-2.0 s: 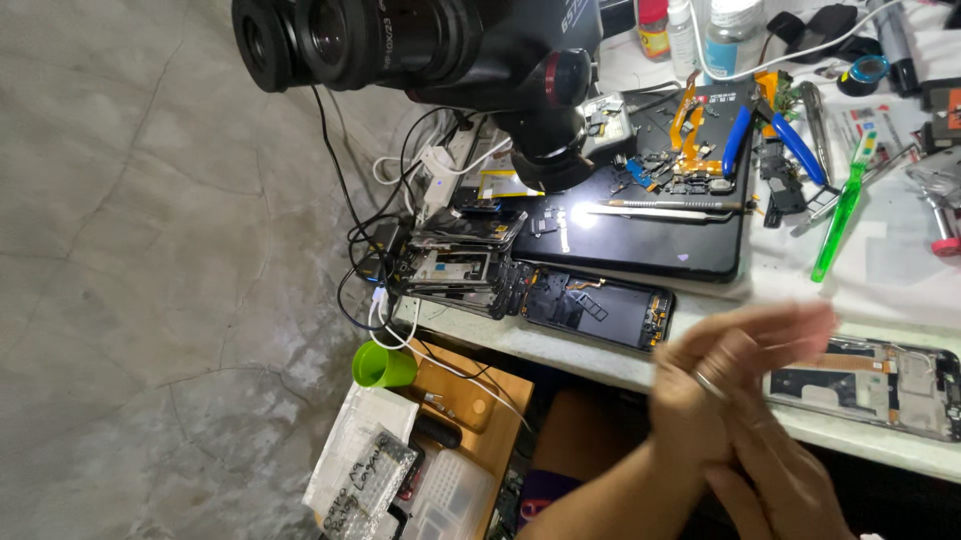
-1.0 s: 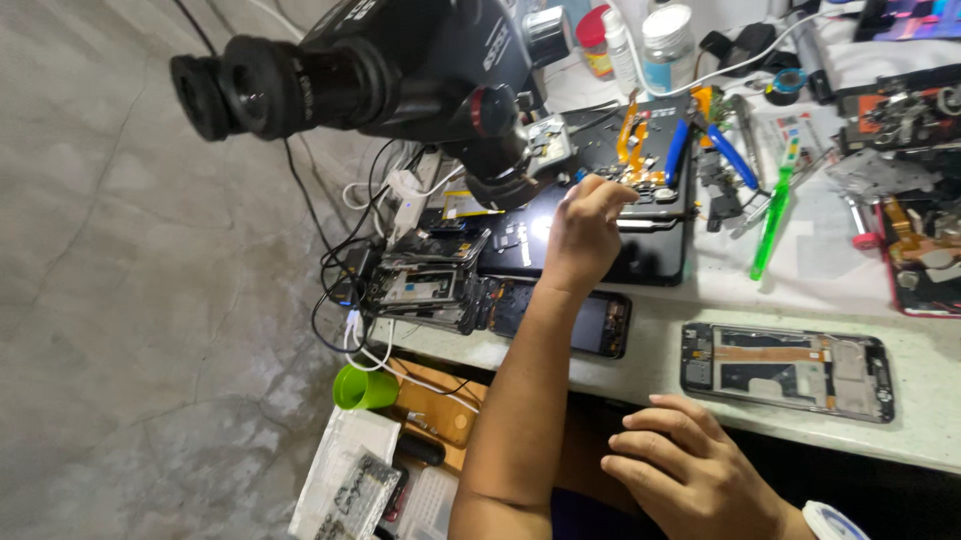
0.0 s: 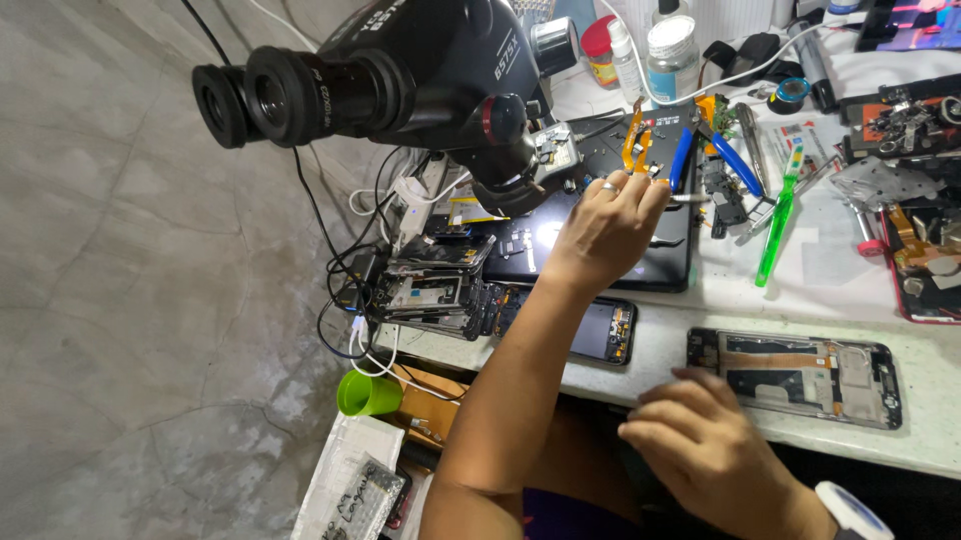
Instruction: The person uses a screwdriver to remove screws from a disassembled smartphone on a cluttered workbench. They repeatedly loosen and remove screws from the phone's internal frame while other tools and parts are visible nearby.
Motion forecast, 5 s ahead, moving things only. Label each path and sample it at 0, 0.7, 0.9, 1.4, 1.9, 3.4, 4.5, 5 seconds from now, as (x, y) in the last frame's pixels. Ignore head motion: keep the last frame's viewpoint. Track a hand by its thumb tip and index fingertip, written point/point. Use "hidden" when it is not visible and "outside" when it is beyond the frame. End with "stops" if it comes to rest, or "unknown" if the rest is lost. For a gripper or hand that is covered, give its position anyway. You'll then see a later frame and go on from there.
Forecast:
red-capped precision screwdriver: (862, 222) (862, 222) (862, 222) (862, 222) hidden hidden (712, 187) (724, 266)
slim silver knife tool with ribbed grip: (673, 198) (661, 225) (669, 254) (644, 368) (650, 430) (613, 221) stops
left hand: (652, 204)/(650, 203) (655, 235)/(647, 219) (640, 250)/(638, 240) (607, 359)/(604, 354) (641, 440)/(637, 426) (866, 258)/(869, 250) (717, 192)/(715, 177) (719, 279)/(688, 238)
right hand: (637, 443)/(628, 429) (733, 353)/(735, 319) (769, 325)/(763, 294) (745, 386)/(749, 370) (730, 438)/(729, 418) (894, 261)/(877, 199) (871, 213)/(918, 182) (803, 281)/(804, 275)

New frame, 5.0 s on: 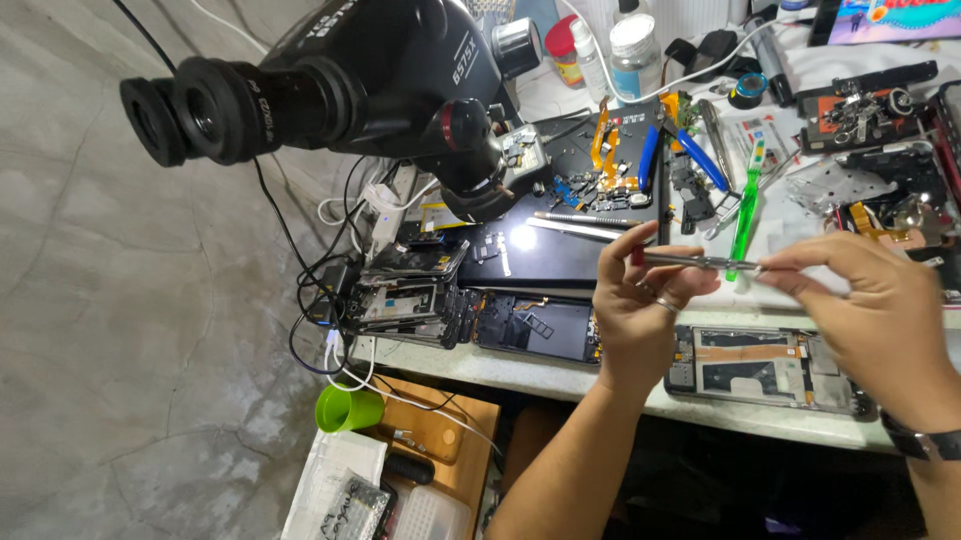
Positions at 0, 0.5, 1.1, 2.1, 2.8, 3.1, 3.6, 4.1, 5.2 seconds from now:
red-capped precision screwdriver: (694, 261) (669, 296) (634, 323) (622, 320) (631, 327) (633, 326) (621, 317) (632, 321) (651, 314)
left hand: (690, 274)/(657, 234) (682, 303)/(629, 245) (643, 332)/(578, 287) (629, 326)/(576, 286) (640, 336)/(596, 295) (644, 336)/(600, 293) (631, 326)/(585, 287) (642, 330)/(599, 291) (653, 328)/(600, 288)
right hand: (770, 272)/(771, 265) (751, 321)/(741, 306) (698, 349)/(688, 333) (703, 333)/(693, 332) (686, 350)/(682, 330) (695, 341)/(688, 332) (684, 339)/(680, 328) (688, 334)/(684, 327) (734, 318)/(713, 320)

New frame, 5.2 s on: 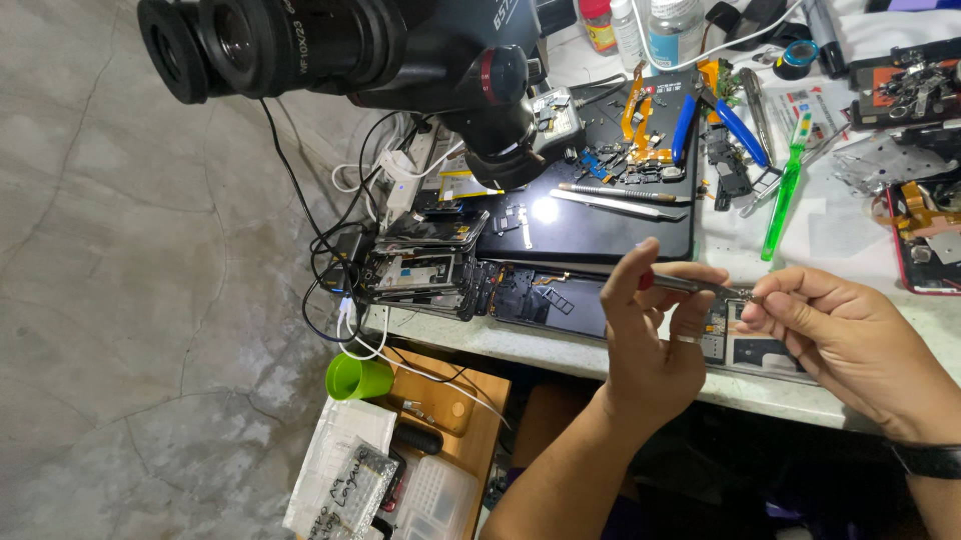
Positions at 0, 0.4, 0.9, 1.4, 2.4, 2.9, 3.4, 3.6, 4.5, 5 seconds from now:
red-capped precision screwdriver: (694, 287) (696, 293) (707, 297) (704, 289) (702, 289) (703, 294) (674, 302) (676, 298) (680, 297) (672, 296)
left hand: (703, 298)/(652, 252) (710, 303)/(660, 261) (719, 303)/(676, 259) (717, 295)/(671, 250) (718, 293)/(669, 249) (717, 297)/(668, 254) (687, 299)/(656, 247) (691, 297)/(662, 245) (693, 297)/(668, 244) (687, 293)/(651, 241)
right hand: (779, 295)/(755, 297) (785, 297)/(762, 299) (774, 307)/(757, 308) (770, 313)/(768, 294) (765, 313)/(759, 294) (764, 310)/(762, 292) (711, 351)/(713, 318) stops

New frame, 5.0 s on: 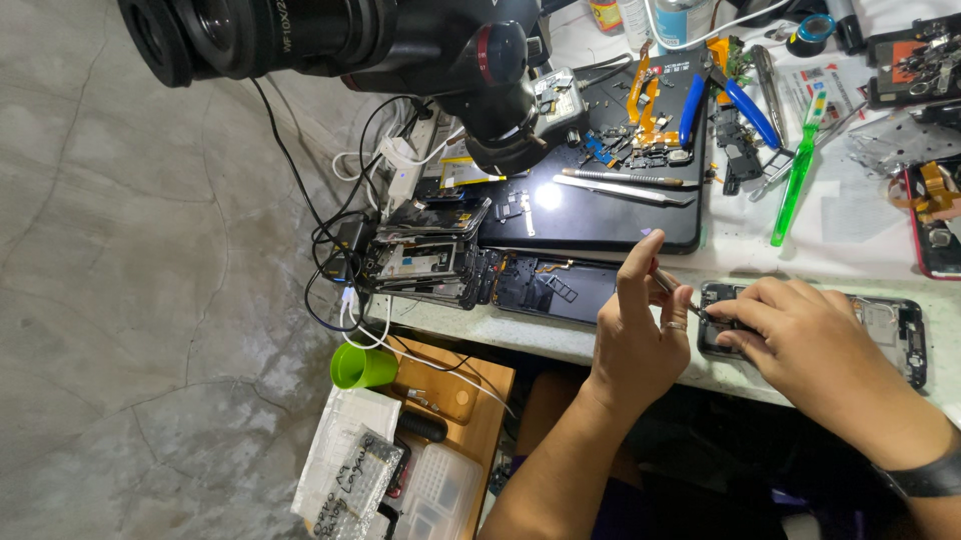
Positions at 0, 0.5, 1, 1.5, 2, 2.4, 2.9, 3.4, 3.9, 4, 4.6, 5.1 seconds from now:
red-capped precision screwdriver: (673, 289) (672, 290) (677, 289) (682, 291) (704, 297) (707, 292) (710, 288) (708, 298) hidden hidden hidden hidden
left hand: (688, 286)/(652, 234) (687, 286)/(651, 234) (690, 289)/(665, 236) (693, 294)/(674, 240) (711, 310)/(728, 252) (715, 285)/(733, 254) (720, 279)/(736, 248) (714, 284)/(715, 264) (727, 308)/(733, 291) (724, 300)/(725, 282) (731, 296)/(726, 275) (745, 329)/(754, 300)
right hand: (713, 346)/(712, 309) (714, 344)/(713, 310) (712, 345)/(714, 312) (711, 345)/(714, 317) (730, 344)/(719, 323) (719, 343)/(711, 325) (726, 343)/(717, 325) (724, 343)/(716, 325) (729, 343)/(729, 319) stops

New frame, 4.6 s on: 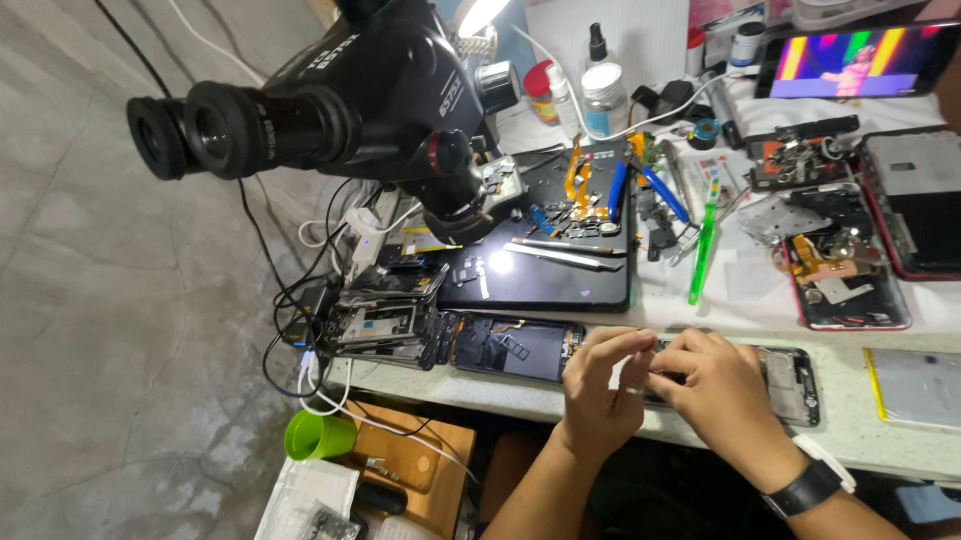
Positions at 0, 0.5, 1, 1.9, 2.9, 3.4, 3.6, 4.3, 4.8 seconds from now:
red-capped precision screwdriver: hidden hidden (629, 355) (642, 351) (634, 335) (642, 315) (653, 318) (668, 323) (636, 321)
left hand: (649, 348)/(641, 331) (664, 378)/(665, 352) (631, 344)/(617, 318) (646, 349)/(636, 322) (639, 335)/(614, 307) (652, 319)/(606, 284) (663, 323)/(617, 290) (680, 330)/(639, 298) (647, 319)/(590, 291)
right hand: (649, 379)/(653, 375) (655, 385)/(656, 374) (641, 378)/(645, 370) (642, 381)/(646, 369) (644, 381)/(650, 370) (703, 353)/(693, 336) (703, 353)/(701, 338) (710, 363)/(712, 346) (705, 359)/(706, 346)

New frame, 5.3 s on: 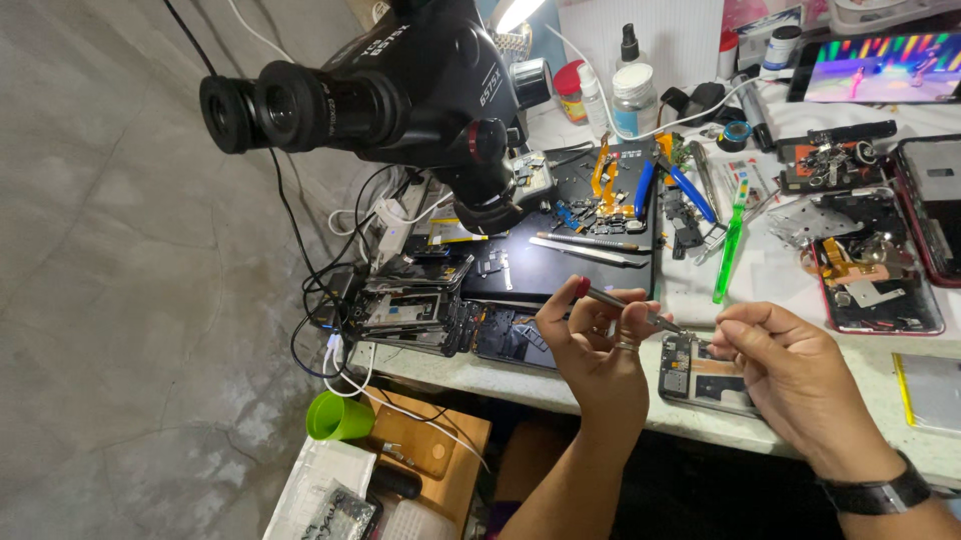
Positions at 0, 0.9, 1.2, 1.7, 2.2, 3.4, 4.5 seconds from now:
red-capped precision screwdriver: (631, 309) (662, 311) (666, 313) (668, 314) (666, 315) (661, 315) (649, 336)
left hand: (639, 309)/(582, 283) (672, 317)/(610, 291) (679, 319)/(622, 295) (682, 324)/(621, 300) (681, 323)/(618, 298) (671, 317)/(614, 292) (653, 326)/(635, 298)
right hand: (740, 327)/(725, 321) (727, 345)/(724, 335) (728, 346)/(727, 335) (730, 348)/(728, 335) (729, 349)/(728, 338) (723, 348)/(718, 333) (672, 379)/(677, 358)

